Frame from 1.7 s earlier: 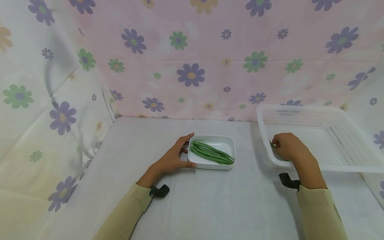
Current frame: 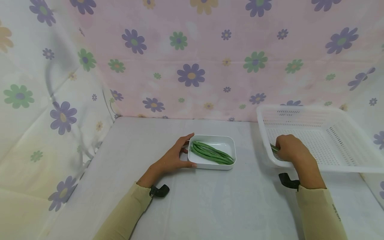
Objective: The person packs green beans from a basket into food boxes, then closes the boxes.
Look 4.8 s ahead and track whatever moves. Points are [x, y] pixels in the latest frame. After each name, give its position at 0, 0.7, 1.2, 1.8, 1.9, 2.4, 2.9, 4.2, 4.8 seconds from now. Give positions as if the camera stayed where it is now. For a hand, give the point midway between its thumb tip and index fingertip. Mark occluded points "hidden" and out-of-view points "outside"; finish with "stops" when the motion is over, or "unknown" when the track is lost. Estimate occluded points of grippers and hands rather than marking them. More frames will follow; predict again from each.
green bean: [275, 149] [278, 140] [279, 134] [273, 129] [271, 129] [260, 130] [242, 132] [212, 144] [212, 148]
right hand: [274, 152] [277, 145] [278, 138] [272, 133] [270, 133] [256, 133] [238, 134] [216, 150] [216, 153]

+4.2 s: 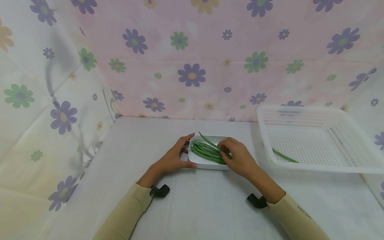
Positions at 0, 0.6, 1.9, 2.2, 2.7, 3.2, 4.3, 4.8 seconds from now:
green bean: [285, 157] [285, 157] [285, 157] [285, 157] [285, 157] [285, 157] [279, 152] [279, 145]
right hand: [216, 150] [216, 154] [263, 126] [275, 125] [273, 137] [275, 151] [278, 156] [278, 148]

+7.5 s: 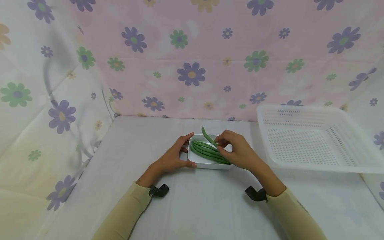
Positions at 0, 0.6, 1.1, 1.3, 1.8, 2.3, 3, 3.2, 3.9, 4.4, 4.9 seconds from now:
left hand: [191, 150] [191, 149] [191, 150] [191, 150] [190, 150] [183, 135] [184, 119] [185, 118] [187, 119] [187, 118] [187, 114]
right hand: [212, 146] [211, 148] [211, 150] [211, 150] [216, 140] [222, 131] [229, 119] [230, 118] [229, 124] [229, 124] [230, 119]

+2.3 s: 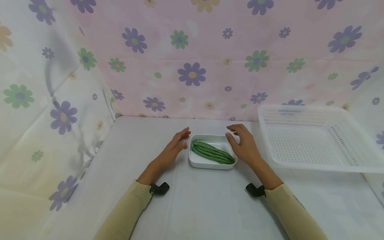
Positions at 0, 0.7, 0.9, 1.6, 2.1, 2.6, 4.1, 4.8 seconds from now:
translucent plastic lid: [212, 127] [212, 127] [212, 127] [212, 128] [213, 126] [212, 123] [213, 117] [212, 122]
left hand: [183, 135] [185, 119] [186, 118] [188, 119] [188, 118] [188, 114] [186, 116] [183, 119]
right hand: [223, 131] [230, 119] [230, 118] [229, 124] [230, 124] [231, 119] [234, 118] [234, 123]

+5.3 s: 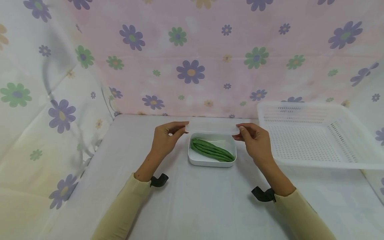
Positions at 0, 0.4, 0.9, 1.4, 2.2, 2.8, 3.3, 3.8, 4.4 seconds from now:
translucent plastic lid: [212, 127] [212, 133] [212, 139] [212, 144] stops
left hand: [183, 126] [183, 129] [183, 133] [185, 140] [186, 142] [186, 143] [192, 139] [202, 144] unknown
right hand: [234, 127] [234, 130] [232, 136] [232, 142] [231, 145] [231, 146] [226, 141] [213, 143] [212, 145]

